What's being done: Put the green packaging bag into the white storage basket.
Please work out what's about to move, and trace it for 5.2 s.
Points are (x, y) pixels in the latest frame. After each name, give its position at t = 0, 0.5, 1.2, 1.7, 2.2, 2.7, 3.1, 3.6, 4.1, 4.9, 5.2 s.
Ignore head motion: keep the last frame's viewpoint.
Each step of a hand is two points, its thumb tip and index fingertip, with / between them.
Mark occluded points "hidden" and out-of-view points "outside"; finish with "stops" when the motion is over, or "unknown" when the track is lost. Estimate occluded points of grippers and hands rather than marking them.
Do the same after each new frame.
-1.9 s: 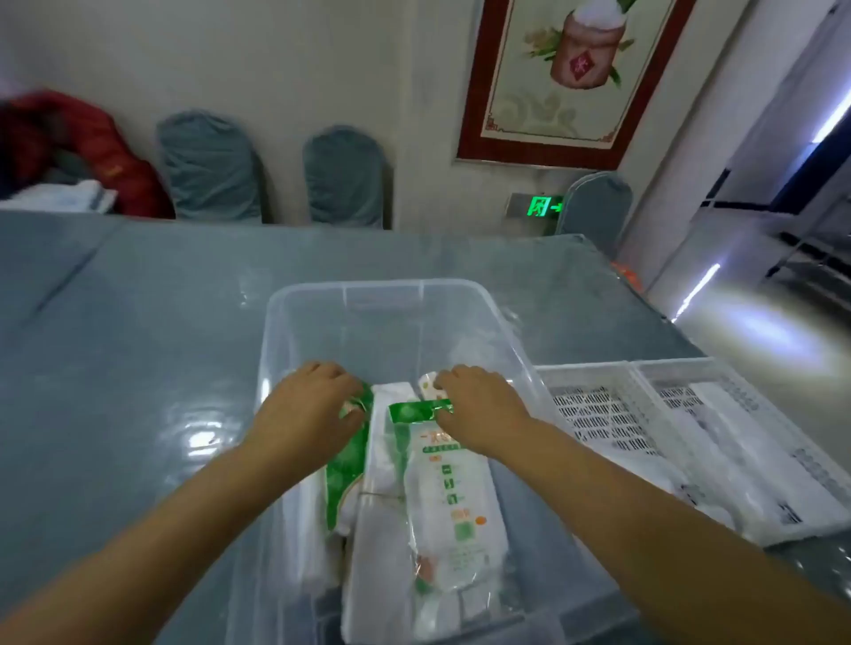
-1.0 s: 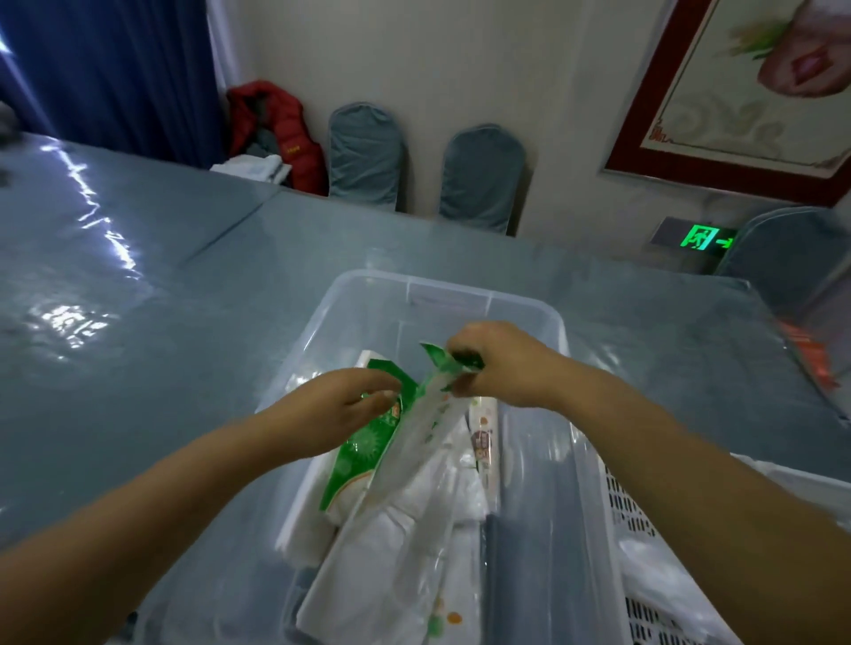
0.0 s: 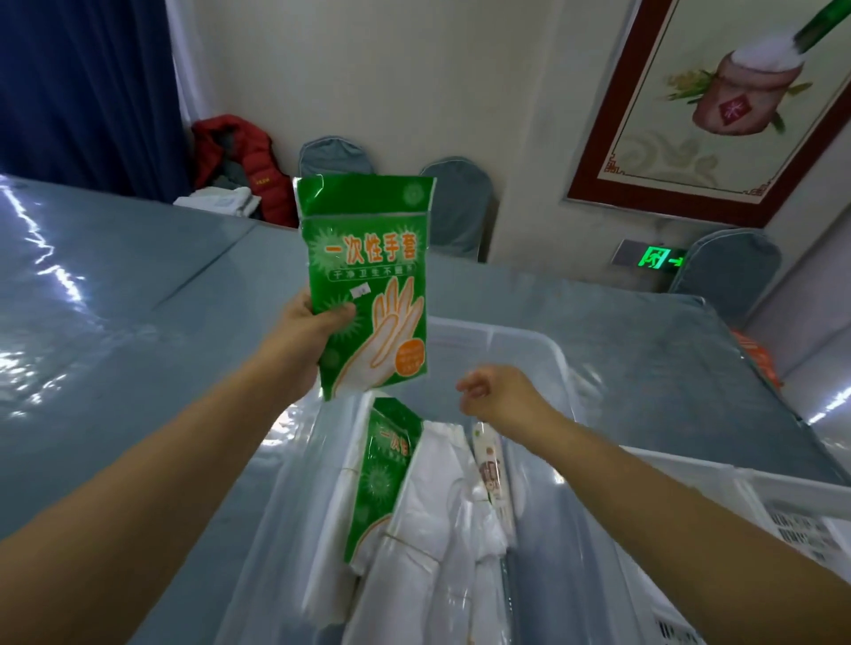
green disposable glove packet: (368, 282) (356, 284) (417, 300) (419, 264) hidden hidden hidden hidden hidden (640, 452) (640, 452)
green disposable glove packet: (382, 476) (384, 469) (461, 315) (488, 346) (732, 412) (767, 463) (711, 481) (679, 493) (672, 502) (681, 512) (681, 510)
left hand: (354, 309)/(356, 292) (336, 298)/(336, 285) (421, 336)/(446, 336) (470, 341)/(472, 330) (694, 395)/(687, 394) (758, 485)/(727, 472) (680, 478)/(616, 438) (631, 479)/(626, 489) (628, 516)/(632, 503) (703, 547)/(696, 472) (700, 538)/(696, 467)
right hand: (462, 406)/(456, 390) (365, 469)/(381, 470) (438, 357)/(454, 373) (555, 368)/(574, 334) (754, 426)/(753, 420) (794, 479)/(799, 460) (741, 472)/(736, 458) (692, 472)/(679, 447) (680, 486)/(675, 447) (712, 459)/(709, 455) (717, 457)/(709, 457)

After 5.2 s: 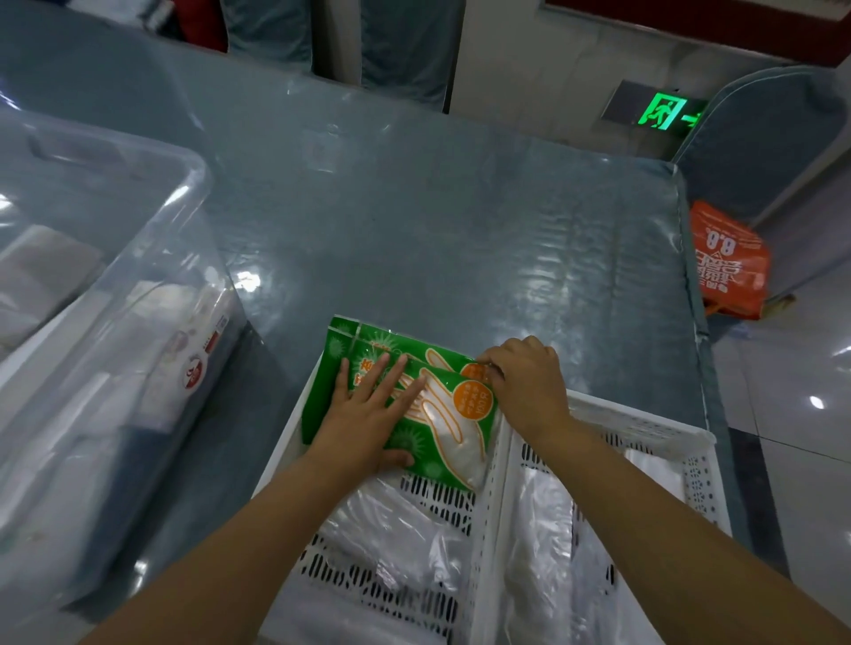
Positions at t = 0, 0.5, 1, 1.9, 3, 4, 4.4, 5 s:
green disposable glove packet: (419, 418) (394, 430) stops
green disposable glove packet: hidden hidden outside (28, 310) outside (395, 398) (412, 438) (416, 439)
left hand: (418, 453)/(424, 370) (326, 393)/(332, 336) outside outside outside (283, 340)/(205, 290) (348, 471)/(381, 409) (403, 482)/(421, 418)
right hand: (485, 362)/(480, 361) (407, 320)/(392, 308) outside (19, 301)/(34, 303) outside (454, 406)/(459, 397) (430, 423)/(432, 393) (446, 369)/(449, 375)

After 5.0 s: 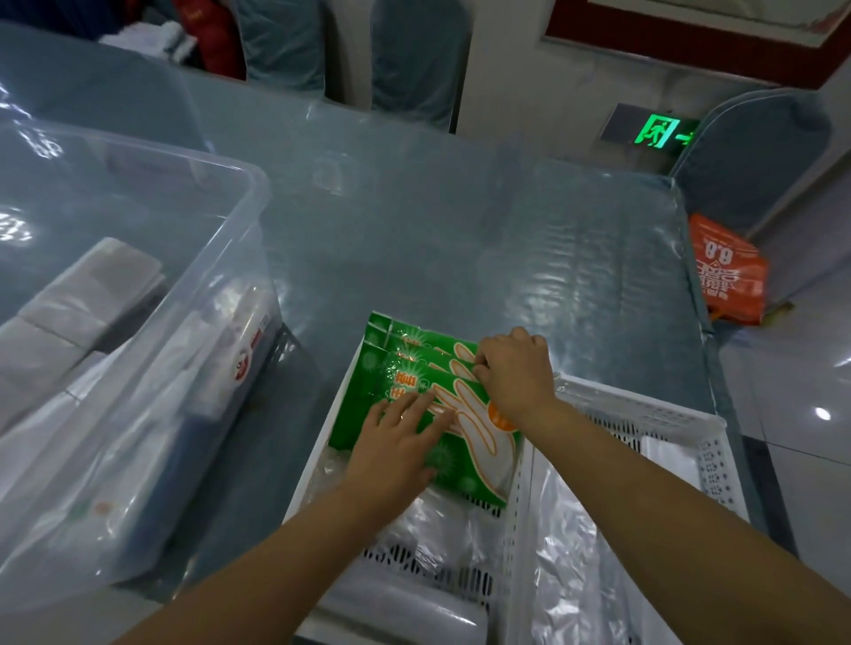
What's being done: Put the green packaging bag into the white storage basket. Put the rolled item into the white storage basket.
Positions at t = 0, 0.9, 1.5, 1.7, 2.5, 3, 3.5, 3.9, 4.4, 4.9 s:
green disposable glove packet: (445, 428) (422, 445) stops
clear crumpled plastic bundle: (432, 529) (403, 512) (416, 438) (429, 373) (432, 385) (362, 385) stops
white roll with printed label: (239, 352) (239, 352) (239, 352) (239, 352) (239, 352) (239, 352) (239, 352) (239, 352) (231, 321) (224, 290)
left hand: (438, 463)/(454, 403) (364, 525)/(393, 484) (389, 427)/(397, 409) (384, 381)/(397, 353) (428, 443)/(426, 375) (356, 390)/(364, 359) outside outside outside outside
right hand: (474, 360)/(477, 365) (409, 557)/(425, 503) (458, 448)/(455, 452) (473, 392)/(467, 380) (429, 435)/(444, 369) (393, 339)/(403, 350) outside (54, 334)/(72, 328) (149, 334)/(184, 319) (175, 307)/(196, 293)

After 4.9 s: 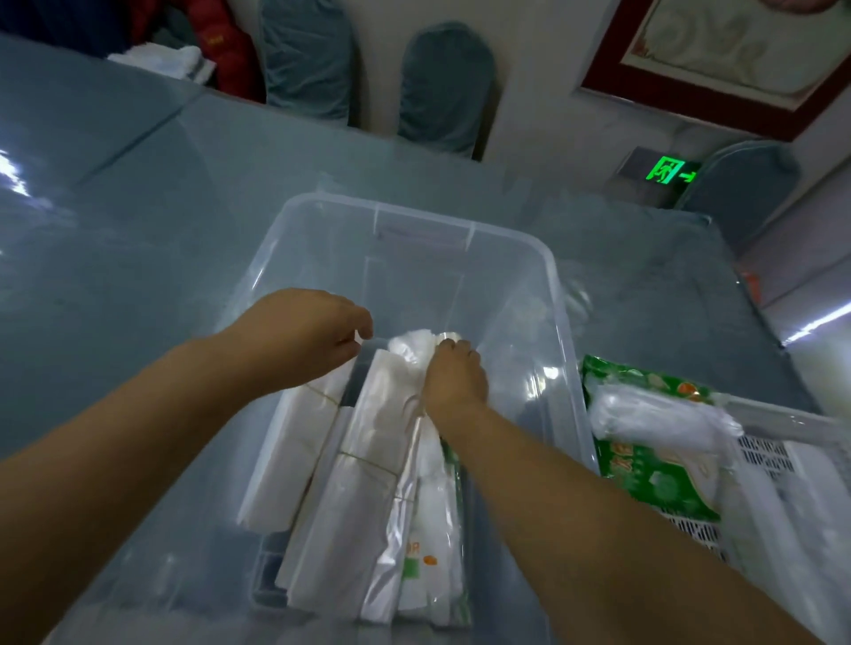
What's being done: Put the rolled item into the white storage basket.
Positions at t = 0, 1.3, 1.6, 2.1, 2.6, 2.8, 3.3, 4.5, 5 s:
white roll with printed label: (448, 342) (279, 206) (286, 207) (279, 194) (260, 186) (288, 199) (648, 238) (665, 557) (673, 561)
white roll with printed label: hidden hidden (309, 345) (309, 345) (303, 385) (311, 367) (765, 323) (790, 485) (646, 506)
rubber-banded white folded bag bundle: (299, 439) (300, 410) (318, 422) (386, 443) stops
left hand: (360, 333)/(375, 325) (285, 274)/(239, 220) (289, 271)/(242, 217) (287, 262)/(239, 214) (276, 261)/(222, 214) (295, 270)/(247, 218) (665, 328)/(635, 270) (662, 554)/(658, 525) (663, 574)/(665, 545)
right hand: (447, 364)/(449, 348) (320, 425)/(292, 415) (344, 436)/(316, 432) (350, 405)/(321, 388) (332, 391)/(304, 369) (330, 383)/(320, 342) (711, 294)/(709, 276) (769, 470)/(784, 454) (670, 521)/(653, 488)

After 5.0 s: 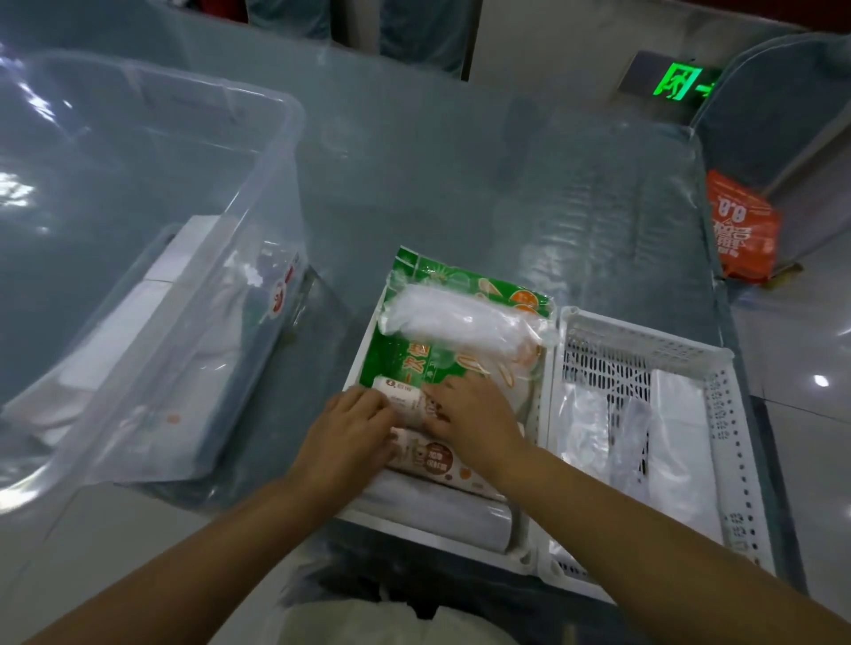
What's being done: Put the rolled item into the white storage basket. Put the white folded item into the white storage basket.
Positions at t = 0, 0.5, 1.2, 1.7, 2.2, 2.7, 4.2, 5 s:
clear crumpled plastic bundle: (463, 319) (457, 319) (457, 360) (461, 364) (453, 366) stops
white roll with printed label: (439, 461) (420, 456) stops
white roll with printed label: (415, 403) (430, 414) stops
rubber-banded white folded bag bundle: (126, 319) (126, 319) (126, 319) (126, 319) (126, 319) (126, 319) (28, 109) (59, 117)
rubber-banded white folded bag bundle: (46, 368) (46, 368) (46, 368) (46, 368) (46, 368) (46, 368) (46, 368) (70, 345)
left hand: (390, 462)/(396, 433) (430, 348)/(442, 298) (436, 379)/(444, 332) (413, 378)/(430, 319) (293, 274)/(309, 246) outside outside outside
right hand: (417, 414)/(421, 384) (485, 356)/(484, 321) (481, 385)/(486, 359) (526, 370)/(505, 344) (397, 271)/(372, 272) (28, 197)/(4, 202) outside (95, 290)/(182, 271)

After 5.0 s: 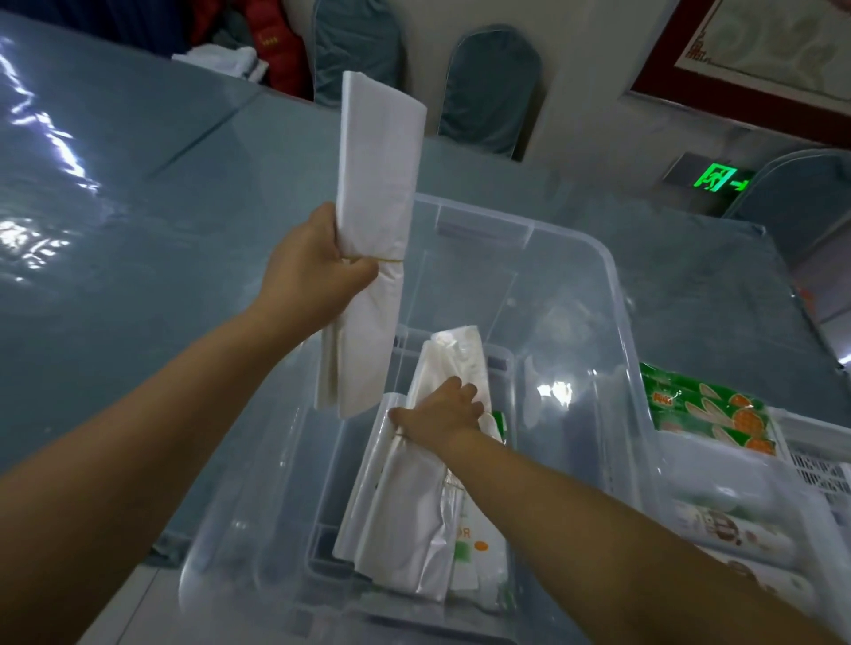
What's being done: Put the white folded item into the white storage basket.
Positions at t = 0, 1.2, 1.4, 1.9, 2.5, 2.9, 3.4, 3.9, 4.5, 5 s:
rubber-banded white folded bag bundle: (371, 250) (415, 277) (459, 325) (703, 352) outside outside outside outside outside outside
rubber-banded white folded bag bundle: (412, 479) (651, 327) (789, 339) outside outside outside outside outside outside outside
left hand: (373, 261)/(355, 222) (449, 269)/(467, 252) (515, 228)/(523, 219) outside outside outside outside outside outside outside
right hand: (389, 411)/(449, 385) (556, 245)/(559, 195) (611, 229)/(606, 179) outside outside outside outside outside outside outside

